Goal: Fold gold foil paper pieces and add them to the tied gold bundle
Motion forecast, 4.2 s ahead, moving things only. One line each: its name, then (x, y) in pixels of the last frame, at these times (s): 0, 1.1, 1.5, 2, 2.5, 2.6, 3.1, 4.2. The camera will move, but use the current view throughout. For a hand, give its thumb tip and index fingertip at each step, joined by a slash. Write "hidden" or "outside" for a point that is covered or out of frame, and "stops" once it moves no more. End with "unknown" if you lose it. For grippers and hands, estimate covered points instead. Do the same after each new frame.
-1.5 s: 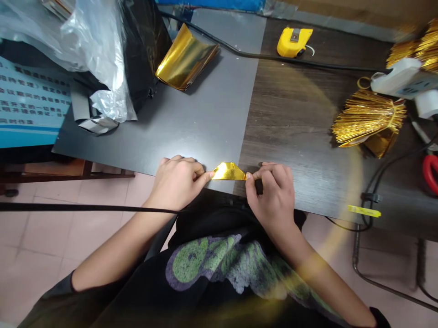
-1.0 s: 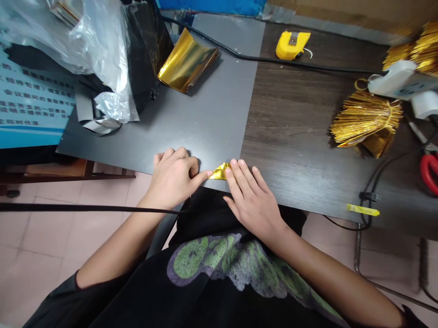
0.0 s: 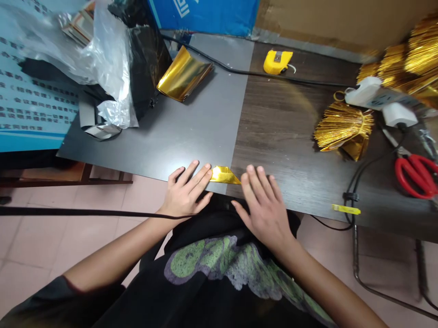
folded gold foil piece: (223, 176) (330, 148) (338, 144) (338, 139) (319, 127) (308, 123) (294, 118) (302, 118)
tied gold foil bundle: (344, 129) (344, 129) (344, 129) (341, 125) (325, 117) (317, 114) (318, 105) (320, 114)
left hand: (210, 191)/(213, 171) (315, 150)/(321, 136) (333, 149)/(319, 150) (327, 150)/(321, 148) (310, 133)/(300, 134) (302, 128)/(293, 129) (295, 120)/(288, 123) (305, 117)/(292, 118)
right hand: (234, 201)/(239, 175) (350, 155)/(345, 147) (359, 150)/(355, 142) (334, 138)/(342, 104) (317, 128)/(321, 98) (312, 126)/(317, 95) (314, 123)/(304, 119) (311, 128)/(306, 116)

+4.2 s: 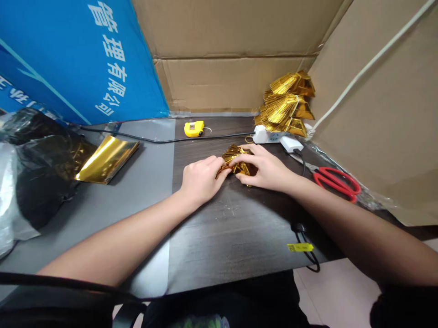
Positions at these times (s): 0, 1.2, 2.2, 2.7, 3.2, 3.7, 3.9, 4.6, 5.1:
folded gold foil piece: (227, 169) hidden hidden hidden hidden hidden hidden hidden (224, 185)
left hand: (228, 168)/(220, 170) (227, 168)/(221, 169) (229, 168)/(225, 169) (222, 166)/(221, 166) (224, 167)/(223, 165) (224, 164)/(224, 166) (224, 165)/(224, 163) (227, 168)/(227, 166) (231, 161)/(237, 163)
right hand: (239, 174)/(230, 166) (236, 175)/(229, 166) (235, 175)/(231, 167) (236, 174)/(231, 165) (236, 173)/(230, 164) (231, 170)/(232, 166) (231, 167)/(231, 165) (235, 172)/(231, 161) (235, 176)/(231, 149)

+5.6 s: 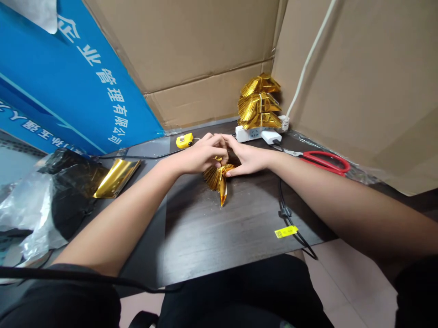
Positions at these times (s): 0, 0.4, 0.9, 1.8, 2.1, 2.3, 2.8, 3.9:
folded gold foil piece: (223, 190) (227, 191) (224, 187) (228, 188) (229, 187) (230, 185) stops
left hand: (218, 162)/(221, 167) (216, 161)/(219, 166) (214, 162)/(217, 164) (210, 162)/(215, 165) stops
right hand: (225, 176)/(212, 140) (226, 171)/(223, 158) (224, 170)/(225, 170) (225, 169)/(227, 169) stops

